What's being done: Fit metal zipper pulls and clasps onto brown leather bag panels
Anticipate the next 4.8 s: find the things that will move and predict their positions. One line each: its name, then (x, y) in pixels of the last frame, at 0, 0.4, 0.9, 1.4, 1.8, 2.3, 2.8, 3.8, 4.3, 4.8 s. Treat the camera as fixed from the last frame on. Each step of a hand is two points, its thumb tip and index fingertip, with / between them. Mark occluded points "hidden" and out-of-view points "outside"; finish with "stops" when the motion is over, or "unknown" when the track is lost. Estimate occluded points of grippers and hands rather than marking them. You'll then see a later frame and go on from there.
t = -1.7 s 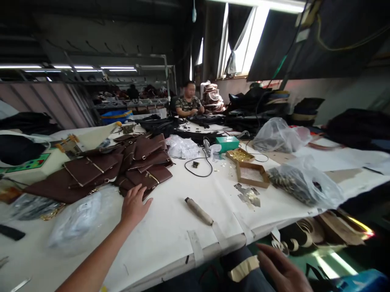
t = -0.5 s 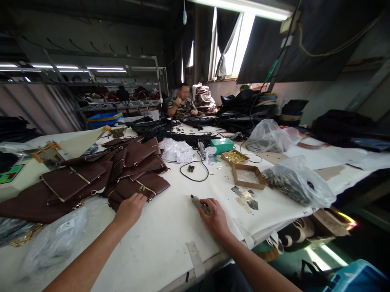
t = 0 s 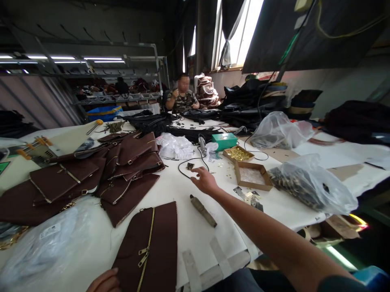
brown leather zippered bag panel: (144, 207) (152, 227) (166, 264) (166, 264) (166, 264) (166, 264) (166, 264) (166, 264) (166, 264) (157, 260)
gold metal clasp: (190, 166) (189, 165) (177, 217) (176, 272) (182, 276) (188, 290) (196, 285) outside outside (178, 272)
right hand: (192, 177)/(191, 172) (187, 167)/(185, 166) (181, 214)/(178, 209) (185, 274)/(176, 253) outside/(184, 257) outside/(191, 272) outside outside outside (176, 288)/(184, 282)

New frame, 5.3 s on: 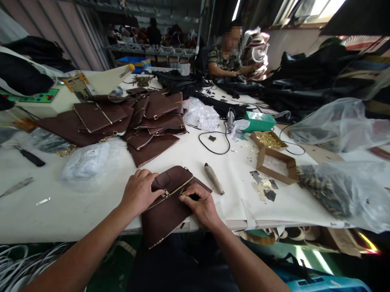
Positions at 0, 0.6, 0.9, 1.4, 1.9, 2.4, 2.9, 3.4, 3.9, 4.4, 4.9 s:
brown leather zippered bag panel: (170, 203) (172, 214) (177, 230) (187, 245) (189, 259) (184, 280) (188, 284) (191, 279) (190, 274) (185, 283) outside
gold metal clasp: (182, 191) (182, 203) (189, 220) (203, 239) (213, 248) (215, 258) (216, 254) (211, 246) (206, 243) (198, 255) (191, 241)
left hand: (162, 188)/(158, 176) (166, 199)/(167, 189) (175, 217)/(176, 202) (189, 238)/(194, 212) (198, 253)/(201, 227) (197, 256)/(192, 243) (199, 254)/(193, 244) (204, 247)/(196, 240) (203, 245)/(196, 239) (196, 253)/(195, 241) (191, 241)/(184, 232)
right hand: (181, 196)/(185, 199) (183, 206)/(185, 206) (190, 223)/(192, 225) (206, 243)/(209, 246) (215, 251)/(216, 250) (219, 255)/(213, 246) (221, 254)/(213, 244) (213, 243)/(212, 239) (206, 244)/(209, 242) (199, 245)/(203, 248) (199, 229)/(202, 227)

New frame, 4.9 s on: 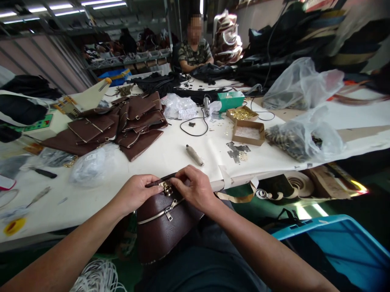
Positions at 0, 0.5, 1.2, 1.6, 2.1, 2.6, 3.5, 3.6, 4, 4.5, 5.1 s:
brown leather zippered bag panel: (165, 221) (168, 212) (172, 211) (170, 212) (130, 176) (164, 187) (166, 187) (166, 185) (164, 187) stops
small metal backing plate: hidden hidden hidden hidden hidden hidden hidden hidden (231, 154) (200, 171) (182, 190)
left hand: (166, 187)/(165, 187) (166, 189)/(168, 183) (166, 185)/(166, 179) (165, 185)/(166, 180) (146, 196)/(147, 191) (186, 222)/(186, 200) (186, 213)/(188, 194) (187, 213)/(188, 194) (188, 215)/(188, 196) (185, 212)/(186, 195) (184, 213)/(185, 193)
right hand: (171, 180)/(175, 179) (168, 186)/(173, 191) (170, 182)/(173, 191) (167, 183)/(171, 186) (148, 189)/(154, 184) (185, 192)/(182, 186) (192, 194)/(195, 198) (191, 195)/(194, 199) (230, 157)/(229, 151) (199, 166)/(202, 168) (184, 189)/(186, 190)

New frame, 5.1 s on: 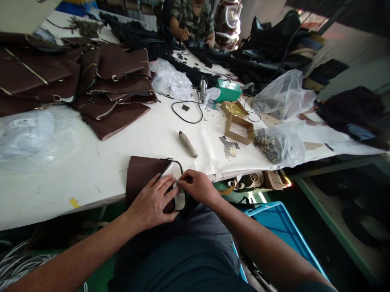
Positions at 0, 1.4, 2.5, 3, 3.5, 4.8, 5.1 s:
brown leather zippered bag panel: (151, 180) (150, 180) (151, 180) (155, 185) (206, 228) (189, 196) (189, 196)
gray-handled hand tool: (188, 144) (182, 165) (186, 179) (191, 200) (193, 205) (179, 186) (179, 185)
small metal backing plate: (176, 184) (179, 186) hidden (182, 190) hidden hidden (170, 189)
left hand: (177, 209)/(179, 188) (179, 207)/(180, 188) (177, 208)/(179, 189) (179, 213)/(181, 195) (185, 218)/(180, 213) (176, 193)/(179, 195) (177, 193)/(180, 194)
right hand: (179, 183)/(180, 183) (177, 141)/(183, 152) (180, 170)/(185, 180) (182, 203)/(184, 205) (207, 208)/(209, 214) (172, 158)/(175, 173) (171, 165)/(175, 178)

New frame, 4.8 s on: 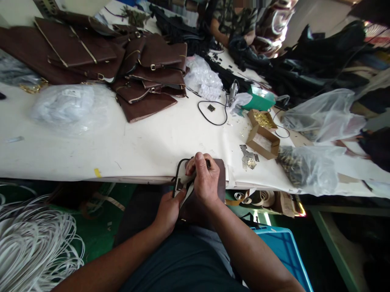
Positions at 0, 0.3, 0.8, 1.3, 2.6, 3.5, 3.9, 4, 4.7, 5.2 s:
brown leather zippered bag panel: (200, 195) (201, 195) (197, 201) (206, 191) (208, 212) (203, 195) (199, 195) (197, 195) (190, 193) (194, 196)
gray-handled hand tool: (193, 182) (193, 182) (211, 181) (188, 178) (219, 137) stops
small metal backing plate: hidden (183, 183) (181, 185) hidden (207, 194) (210, 181) (208, 179) (205, 180) hidden hidden
strip of whitish tape: hidden hidden hidden hidden (260, 199) (260, 195) (223, 181) (210, 181) (201, 177) (208, 177)
left hand: (189, 189)/(189, 191) (191, 189)/(191, 191) (197, 196)/(192, 193) (197, 197)/(191, 195) (212, 200)/(204, 195) (212, 184)/(212, 180) (210, 184)/(212, 178) (208, 184)/(212, 178) (208, 185)/(204, 177) (211, 183)/(204, 178)
right hand: (198, 153)/(195, 169) (195, 160)/(193, 173) (205, 178)/(200, 185) (187, 177)/(188, 189) (267, 196)/(257, 197) (264, 195)/(257, 197) (230, 185)/(231, 190) (215, 183)/(216, 186) (207, 178)/(208, 181) (213, 181)/(214, 183)

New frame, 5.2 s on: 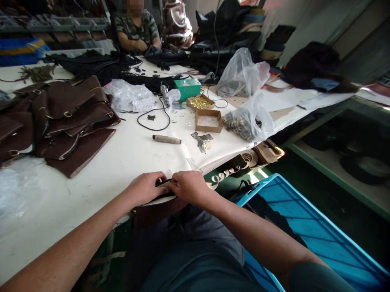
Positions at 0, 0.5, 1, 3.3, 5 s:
brown leather zippered bag panel: (76, 152) (76, 152) (76, 152) (78, 146) (144, 170)
left hand: (170, 186)/(165, 184) (167, 186)/(166, 186) (167, 190)/(163, 194) unknown
right hand: (170, 183)/(175, 184) (166, 214)/(170, 215) (225, 163)/(227, 173) (71, 161)/(73, 160) (146, 113)/(145, 113)

